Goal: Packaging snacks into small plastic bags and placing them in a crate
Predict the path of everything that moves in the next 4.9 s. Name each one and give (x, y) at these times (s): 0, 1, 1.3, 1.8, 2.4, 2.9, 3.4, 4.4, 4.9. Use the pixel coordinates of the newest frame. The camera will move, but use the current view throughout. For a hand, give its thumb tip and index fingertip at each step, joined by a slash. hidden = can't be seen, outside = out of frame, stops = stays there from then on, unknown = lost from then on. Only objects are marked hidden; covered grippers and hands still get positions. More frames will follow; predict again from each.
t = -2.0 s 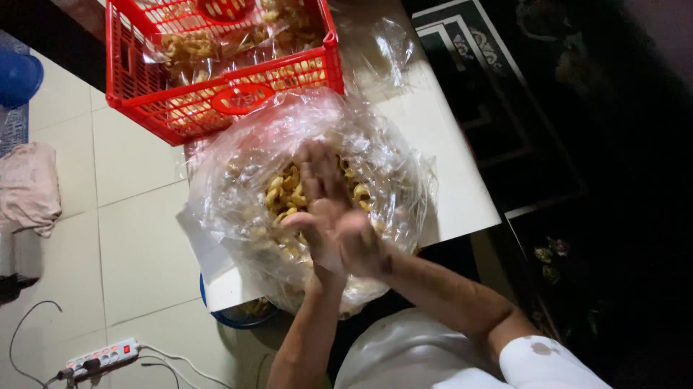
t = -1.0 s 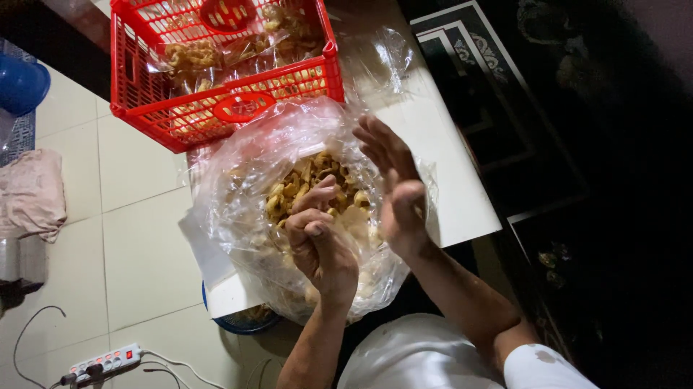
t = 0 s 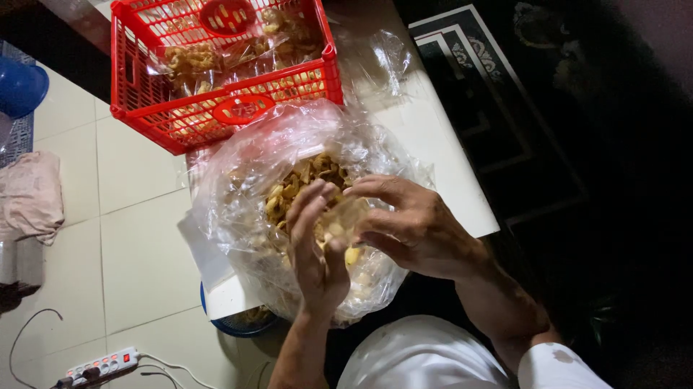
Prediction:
small clear plastic bag: (341, 221) (332, 218) (336, 218) (335, 209) (340, 204) (324, 202) (316, 211) (294, 205) (261, 198)
left hand: (332, 243)/(334, 207) (326, 205)/(338, 197) (339, 220)/(327, 207) (316, 189)/(327, 162) (298, 222)/(303, 202) (277, 209)/(273, 178) (302, 227)/(320, 197) (265, 205)/(260, 207) (237, 193)/(228, 201)
right hand: (353, 235)/(364, 234) (344, 241)/(351, 223) (349, 224)/(348, 211) (362, 216)/(349, 210) (369, 197)/(366, 205) (367, 212)/(370, 214) (325, 229)/(330, 222) (347, 193)/(347, 197) (324, 167)/(328, 173)

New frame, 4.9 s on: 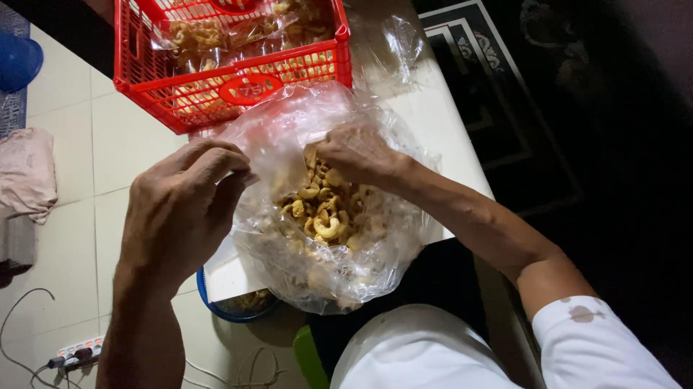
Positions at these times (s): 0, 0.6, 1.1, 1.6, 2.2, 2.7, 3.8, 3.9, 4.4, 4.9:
small clear plastic bag: (276, 175) (270, 177) (271, 175) (260, 174) (254, 173) (249, 176) (266, 180) (266, 182) (272, 193) (277, 185)
left hand: (252, 168)/(243, 176) (244, 174)/(237, 182) (243, 173)/(233, 184) (231, 176)/(224, 184) (226, 177)/(217, 185) (221, 178)/(214, 183) (240, 178)/(230, 185) (239, 181)/(230, 187) (241, 191)/(234, 198) (248, 187)/(239, 195)
right hand: (332, 152)/(336, 158) (313, 156)/(320, 164) (315, 187)/(302, 173) (311, 181)/(308, 184) (306, 174)/(312, 172) (310, 175)/(299, 167) (366, 147)/(381, 130) (361, 159)/(376, 102) (391, 146)/(378, 87) (372, 145)/(370, 122)

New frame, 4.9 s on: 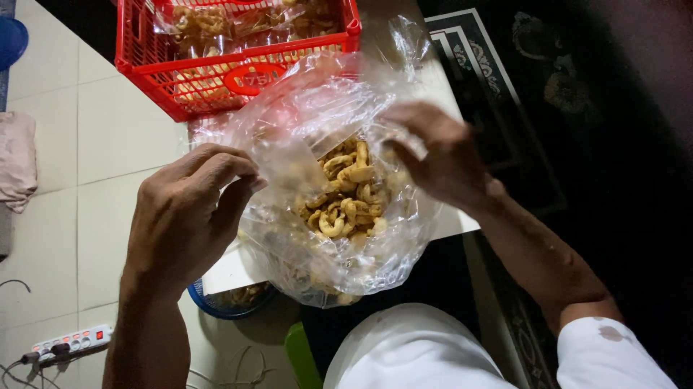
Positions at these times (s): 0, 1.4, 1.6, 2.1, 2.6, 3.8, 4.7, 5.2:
small clear plastic bag: (290, 173) (334, 187) (338, 185) (342, 196) (327, 183) (324, 162) (327, 167) (321, 173)
long curved fried snack strip: hidden (368, 144) (360, 155) (341, 190) (321, 196) (335, 167) (325, 175) (321, 175)
left hand: (261, 173)/(251, 181) (309, 186)/(310, 185) (312, 188)/(310, 188) (324, 184)/(321, 185) (317, 163)/(316, 132) (301, 161)/(286, 145) (286, 168)/(275, 162) (284, 175)/(272, 168)
right hand: (382, 139)/(381, 116) (390, 120)/(386, 94) (376, 136)/(370, 111) (361, 169)/(347, 162) (358, 182)/(349, 178) (368, 146)/(357, 138) (356, 171)/(345, 161) (360, 166)/(348, 160)

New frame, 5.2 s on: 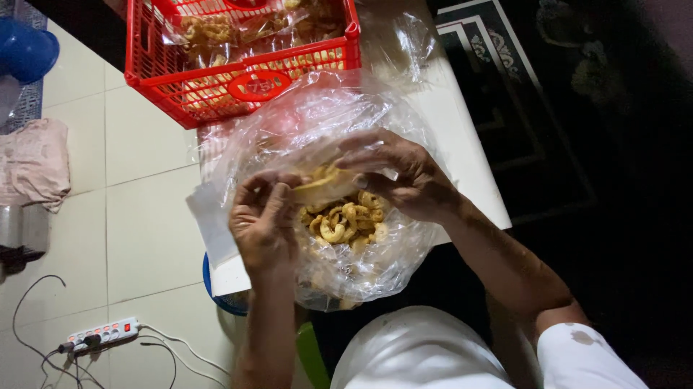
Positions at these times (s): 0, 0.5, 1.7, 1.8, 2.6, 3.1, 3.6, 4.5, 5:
small clear plastic bag: (316, 182) (281, 183) (277, 192) (279, 192) (303, 188) (307, 187) (301, 196) (277, 204) (270, 205)
long curved fried snack strip: (316, 184) (277, 187) (275, 196) (277, 197) (299, 200) (316, 199) (301, 203) (272, 216) (268, 214)
straight golden fried snack strip: hidden hidden (380, 142) (373, 142) (334, 168) (315, 185) (300, 196) (264, 202) (260, 202)
left hand: (282, 183)/(270, 176) (238, 190)/(225, 185) (232, 200)/(222, 196) (234, 201)/(223, 197) (256, 201)/(245, 193) (288, 210)/(260, 189) (290, 216)/(265, 185) (233, 209)/(219, 195) (229, 208)/(217, 196)
right hand: (353, 175)/(341, 169) (364, 151)/(356, 148) (412, 126)/(413, 112) (407, 130)/(409, 114) (360, 171)/(370, 151) (339, 183)/(346, 167) (330, 197)/(320, 183) (374, 193)/(351, 185) (365, 185)/(364, 185)

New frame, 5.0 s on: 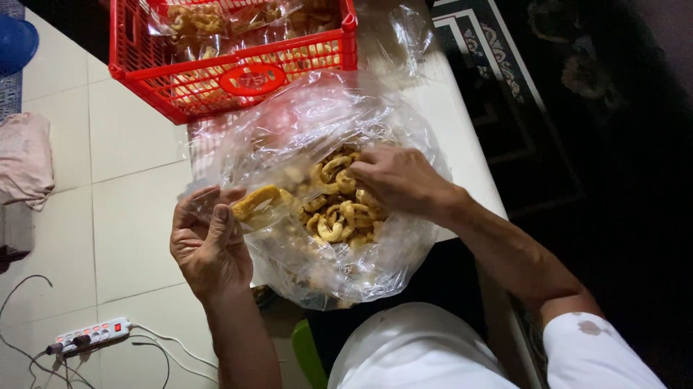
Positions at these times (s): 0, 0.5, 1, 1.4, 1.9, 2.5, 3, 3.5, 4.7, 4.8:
small clear plastic bag: (265, 202) (254, 206) (254, 207) (258, 207) (278, 206) (287, 207) (292, 207) (291, 208) (287, 214) (285, 215)
long curved fried snack strip: (263, 212) (254, 217) (253, 219) (257, 219) (278, 220) (287, 223) (294, 218) hidden hidden hidden
straight golden fried snack strip: (254, 199) (244, 203) (243, 204) (248, 204) (267, 206) (276, 208) (285, 209) (288, 214) (288, 223) (289, 224)
pale wavy fried snack strip: hidden hidden hidden (350, 155) (368, 155) (327, 180) (317, 185) (314, 190) (293, 207) (288, 209)
left hand: (222, 206)/(210, 193) (208, 211)/(197, 201) (207, 212)/(197, 202) (212, 212)/(202, 200) (232, 213)/(222, 199) (241, 215)/(232, 200) (267, 218)/(248, 194) (275, 224)/(250, 194) stops
right hand: (362, 181)/(361, 180) (353, 172)/(342, 161) (344, 167)/(345, 163) (355, 165)/(337, 138) (373, 155)/(377, 120) (352, 182)/(351, 160) (346, 185)/(341, 172) (339, 190)/(336, 181) (329, 206)/(320, 200) (322, 207)/(314, 203)

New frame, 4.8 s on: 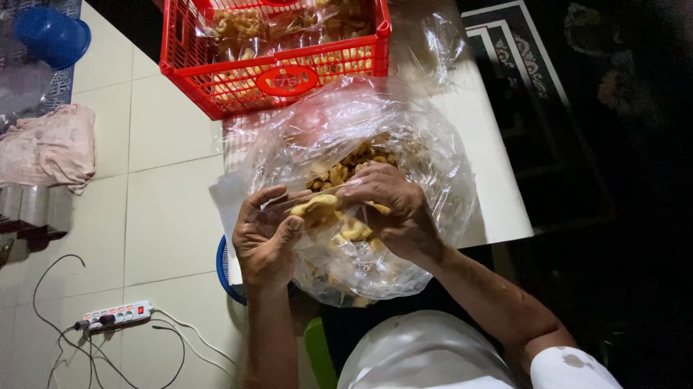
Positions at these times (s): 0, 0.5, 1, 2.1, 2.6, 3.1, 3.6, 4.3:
small clear plastic bag: (312, 210) (306, 212) (303, 213) (277, 218) (276, 220) (276, 219) (283, 220) (290, 217)
long curved fried snack strip: hidden hidden hidden (288, 229) (287, 230) (288, 229) (298, 228) (306, 228)
straight golden fried snack strip: (315, 218) (308, 219) hidden (277, 217) (277, 217) (278, 216) (289, 217) (298, 216)
pale wavy fried snack strip: (315, 203) (310, 204) (298, 209) (250, 211) (249, 212) (249, 212) (261, 211) (266, 216)
thick pale fried snack piece: hidden hidden hidden hidden hidden (372, 163) (378, 165) (347, 192)
left hand: (300, 215)/(282, 189) (299, 214)/(281, 188) (305, 215)/(289, 188) (258, 213)/(241, 198) (257, 213)/(241, 197) (257, 214)/(241, 198) (272, 215)/(254, 197) (277, 223)/(258, 201)
right hand: (348, 204)/(341, 199) (371, 224)/(338, 203) (340, 238)/(324, 204) (387, 201)/(386, 199) (377, 177)/(379, 177) (379, 158)/(373, 155) (394, 151)/(389, 146) (362, 182)/(363, 178)

